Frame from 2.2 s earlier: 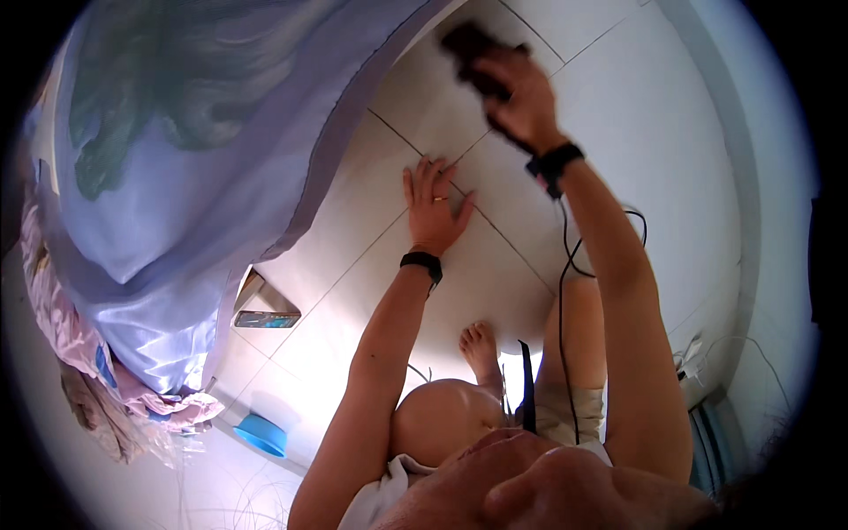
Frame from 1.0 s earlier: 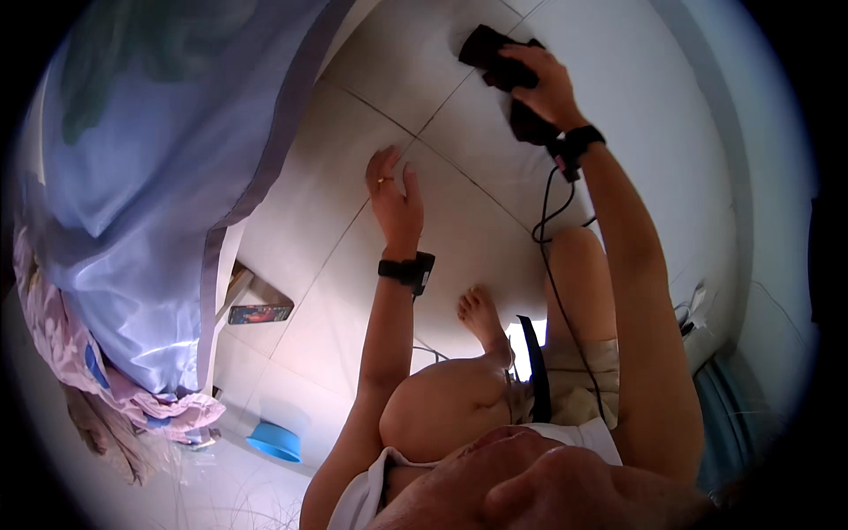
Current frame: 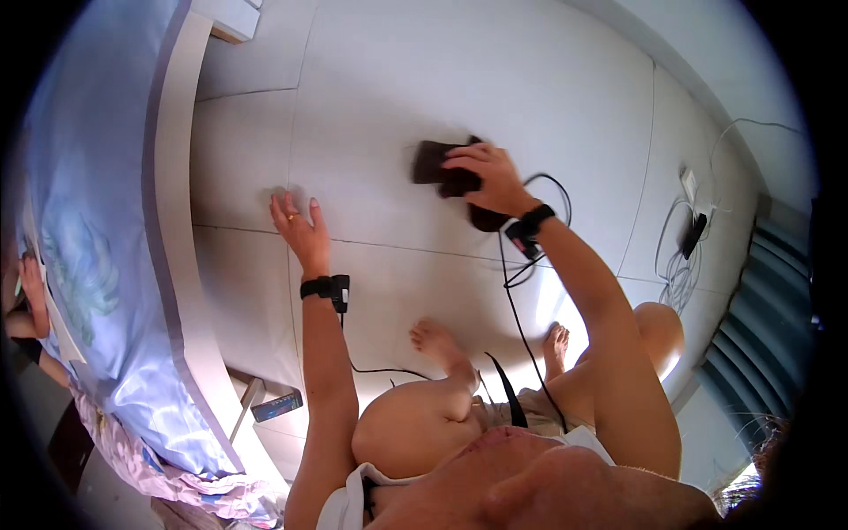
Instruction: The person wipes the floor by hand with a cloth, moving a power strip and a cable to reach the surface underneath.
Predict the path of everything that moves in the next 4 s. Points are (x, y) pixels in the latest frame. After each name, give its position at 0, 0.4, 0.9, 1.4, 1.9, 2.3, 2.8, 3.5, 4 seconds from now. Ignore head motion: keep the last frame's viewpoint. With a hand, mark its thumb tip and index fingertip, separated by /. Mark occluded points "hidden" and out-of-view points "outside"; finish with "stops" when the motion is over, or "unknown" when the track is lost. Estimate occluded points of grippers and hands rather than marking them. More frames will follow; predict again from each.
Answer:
dark brown cloth: (461, 178) (515, 114) (456, 226) (519, 205) (618, 162) (542, 201) (536, 47) (607, 157) (475, 312)
left hand: (312, 198)/(287, 189) (376, 204)/(339, 185) (360, 208)/(329, 185) (426, 205)/(391, 172) (452, 208)/(416, 168) (450, 212)/(411, 173) (464, 204)/(423, 165) (459, 200)/(419, 160) (445, 237)/(423, 210)
right hand: (469, 188)/(451, 164) (513, 110)/(519, 81) (462, 243)/(441, 235) (522, 220)/(505, 204) (611, 163)/(622, 140) (547, 210)/(533, 181) (525, 34)/(532, 8) (608, 157)/(611, 131) (481, 320)/(462, 307)

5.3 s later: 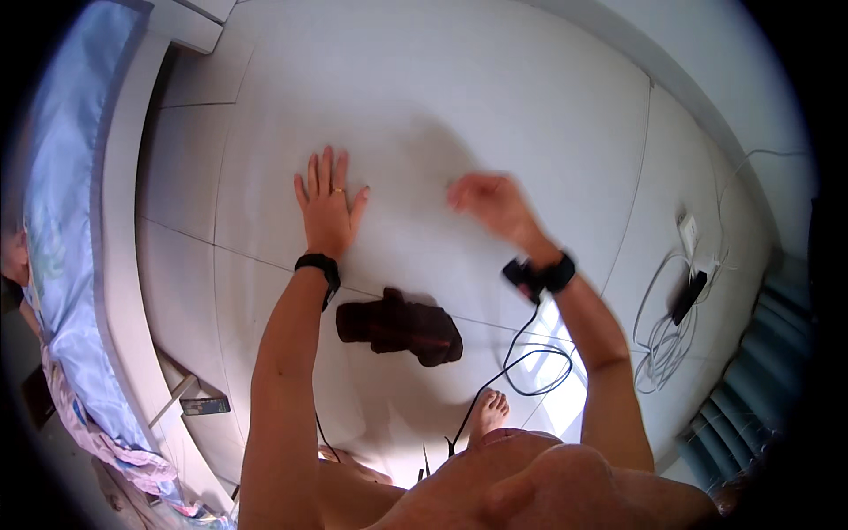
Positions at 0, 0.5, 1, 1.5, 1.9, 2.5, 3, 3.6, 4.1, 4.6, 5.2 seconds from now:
dark brown cloth: (400, 327) (400, 327) (400, 327) (400, 327) (400, 327) (390, 329) (498, 44) (432, 240) (530, 269) (432, 315) (537, 95)
right hand: (454, 191)/(449, 196) (462, 26)/(477, 44) (449, 26)/(473, 44) (455, 23)/(473, 42) (452, 25)/(471, 42) (416, 352)/(382, 314) (525, 43)/(511, 6) (425, 265)/(415, 242) (532, 279)/(543, 247) (433, 332)/(420, 310) (516, 62)/(549, 41)

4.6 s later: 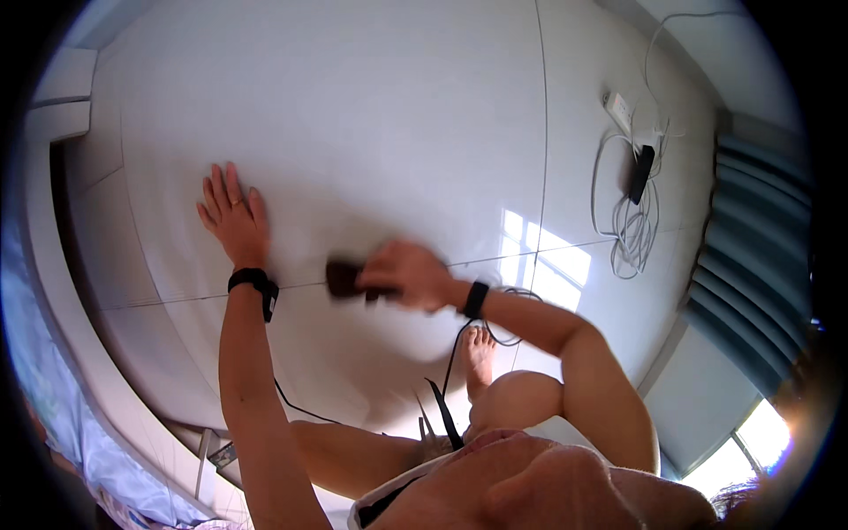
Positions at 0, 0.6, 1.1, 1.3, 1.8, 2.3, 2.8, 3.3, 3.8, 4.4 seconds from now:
dark brown cloth: (378, 280) (409, 18) (325, 22) outside (335, 108) (317, 104) (378, 309) (479, 193) (404, 274) (392, 276)
left hand: (250, 187)/(229, 161) (258, 197)/(235, 167) (257, 201)/(235, 172) (260, 197)/(239, 170) (257, 200)/(232, 173) (254, 200)/(231, 170) (262, 175)/(236, 151) (330, 340)/(325, 343) (351, 390)/(349, 385) (354, 390)/(353, 383)
right hand: (387, 295)/(365, 280) outside (317, 14)/(291, 1) outside (325, 95)/(289, 91) (318, 110)/(285, 86) (384, 303)/(351, 304) (471, 162)/(483, 133) (397, 250)/(378, 227) (384, 256)/(367, 237)

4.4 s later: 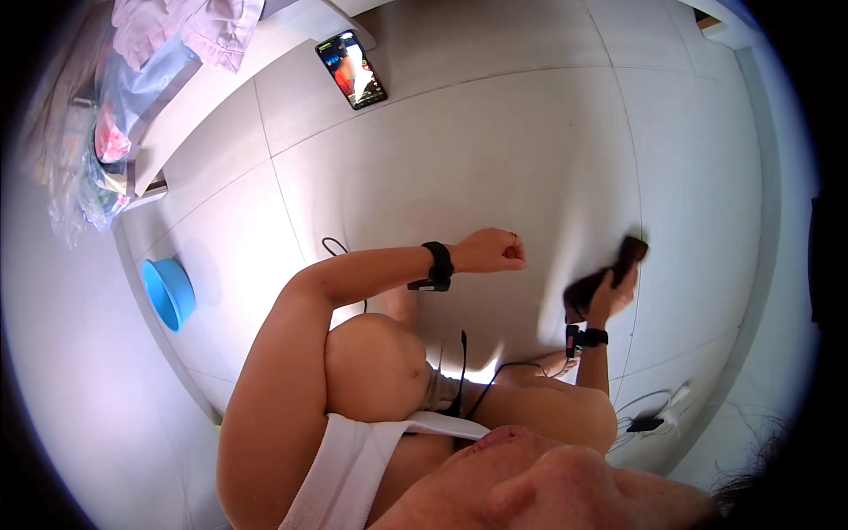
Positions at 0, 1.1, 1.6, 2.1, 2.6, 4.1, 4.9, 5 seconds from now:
dark brown cloth: (603, 278) (574, 281) (565, 294) (598, 354) (597, 345) (601, 355) (591, 268) (605, 281)
left hand: (522, 263)/(516, 258) (579, 304)/(576, 304) (586, 333)/(584, 328) (514, 304)/(508, 303) (525, 323)/(521, 322) (529, 268)/(515, 268) (512, 260)/(510, 257) (509, 257)/(508, 255)
right hand: (611, 268)/(633, 257) (574, 288)/(595, 264) (557, 305)/(579, 290) (611, 356)/(629, 358) (611, 342)/(627, 348) (619, 348)/(634, 359) (611, 278)/(628, 258) (619, 284)/(637, 266)

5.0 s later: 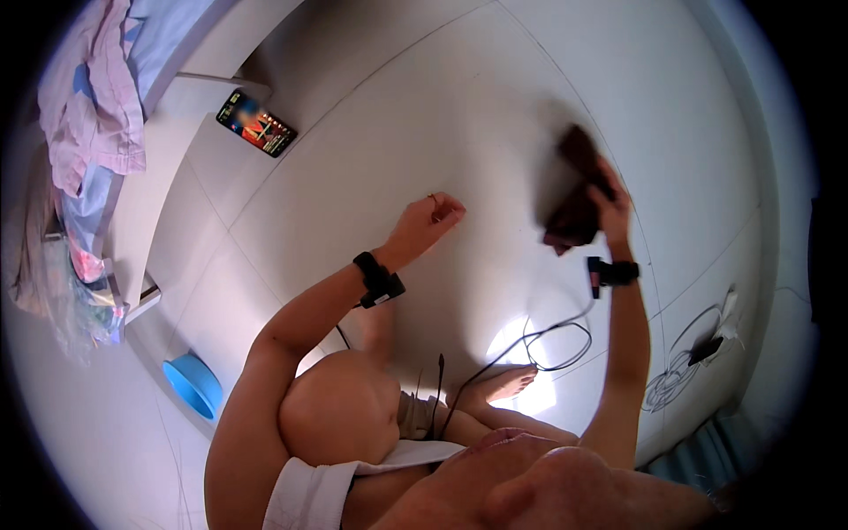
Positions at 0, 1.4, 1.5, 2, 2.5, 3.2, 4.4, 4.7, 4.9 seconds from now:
dark brown cloth: (578, 192) (531, 106) (483, 101) (564, 181) (458, 191) (555, 215) (349, 208) (437, 177) (516, 149)
left hand: (455, 214)/(455, 213) (426, 207)/(428, 210) (431, 210)/(432, 212) (451, 252)/(448, 252) (435, 233)/(432, 234) (442, 241)/(439, 241) (442, 214)/(440, 211) (392, 184)/(395, 180) (386, 155)/(388, 145)
right hand: (594, 187)/(602, 158) (530, 90)/(530, 63) (481, 98)/(473, 72) (571, 167)/(578, 140) (462, 186)/(469, 155) (559, 202)/(580, 185) (385, 199)/(388, 195) (443, 162)/(439, 136) (520, 132)/(529, 106)

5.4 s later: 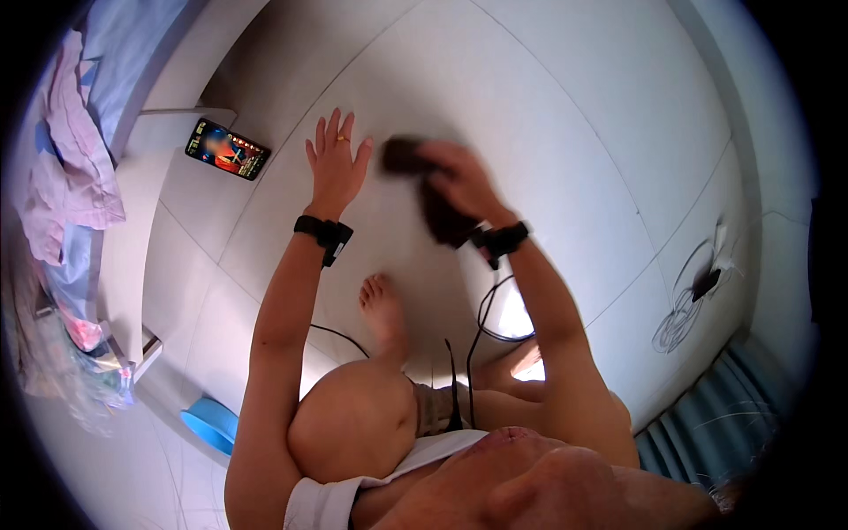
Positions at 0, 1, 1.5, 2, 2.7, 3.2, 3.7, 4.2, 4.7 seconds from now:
dark brown cloth: (435, 185) (558, 154) (495, 263) (623, 216) (590, 206) (590, 220) (619, 208) (569, 260) (566, 256)
left hand: (373, 140)/(352, 113) (385, 168)/(360, 123) (379, 163)/(350, 119) (414, 171)/(382, 117) (412, 170)/(379, 117) (406, 171)/(374, 119) (405, 171)/(376, 119) (405, 168)/(374, 116) (414, 166)/(379, 114)
right hand: (441, 172)/(430, 149) (559, 145)/(557, 118) (496, 269)/(487, 254) (637, 201)/(652, 190) (596, 200)/(603, 178) (599, 219)/(601, 193) (622, 208)/(633, 186) (579, 262)/(586, 237) (568, 257)/(580, 236)

